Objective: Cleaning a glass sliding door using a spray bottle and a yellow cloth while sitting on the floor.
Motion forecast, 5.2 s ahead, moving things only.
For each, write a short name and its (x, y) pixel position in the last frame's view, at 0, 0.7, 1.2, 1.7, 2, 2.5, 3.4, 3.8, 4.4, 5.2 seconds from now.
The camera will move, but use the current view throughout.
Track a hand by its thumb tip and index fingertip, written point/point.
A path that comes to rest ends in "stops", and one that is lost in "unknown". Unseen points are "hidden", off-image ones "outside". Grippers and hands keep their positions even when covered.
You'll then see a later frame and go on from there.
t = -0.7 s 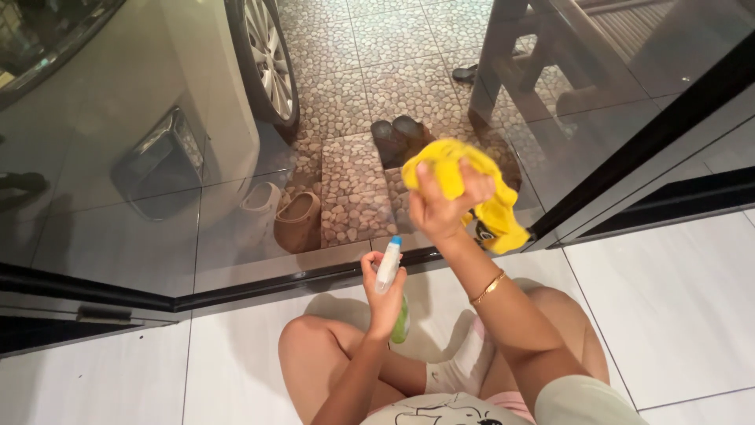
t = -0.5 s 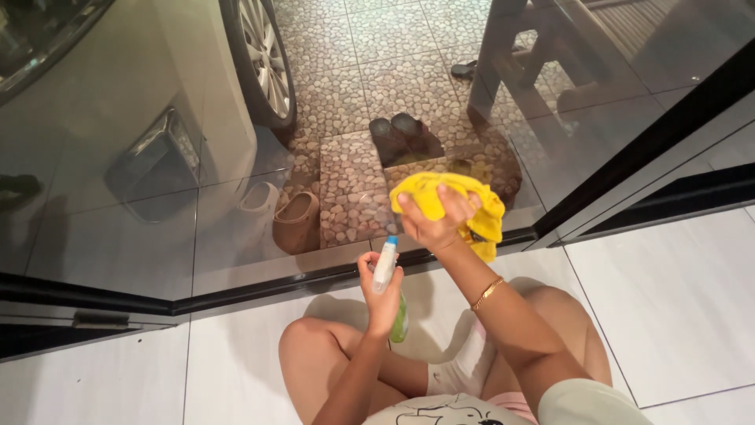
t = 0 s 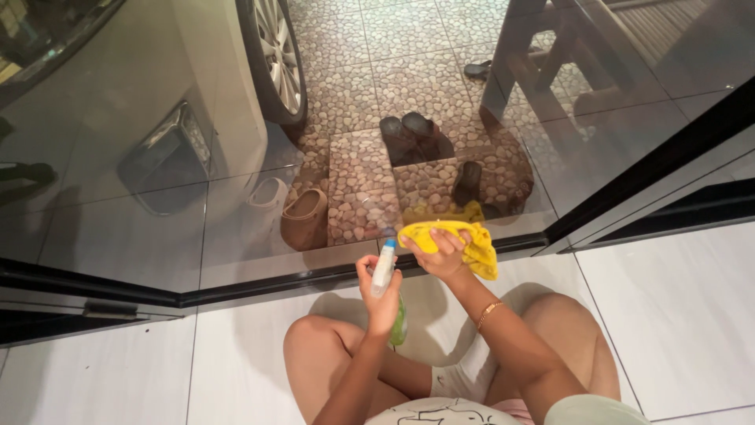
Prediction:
yellow cloth: (453, 242) (444, 236) (404, 195) (391, 214) (385, 225) (382, 241) (349, 138) (317, 208) (296, 260) (265, 199)
green spray bottle with blue nozzle: (389, 290) (373, 295) (360, 299) (352, 295) (350, 298) (341, 299) (298, 311) (291, 314) (247, 325) (238, 337)
left hand: (398, 270)/(379, 260) (379, 279)/(360, 273) (365, 282)/(345, 276) (359, 281)/(338, 275) (357, 283)/(334, 279) (344, 283)/(322, 283) (298, 292)/(273, 297) (289, 297)/(266, 303) (242, 313)/(219, 325) (237, 319)/(212, 333)
right hand: (413, 240)/(401, 240) (426, 243)/(409, 232) (370, 193)/(356, 178) (350, 211)/(336, 210) (343, 224)/(331, 224) (337, 247)/(338, 246) (340, 134)/(311, 111) (267, 210)/(279, 207) (260, 273)/(243, 274) (245, 237)/(224, 237)

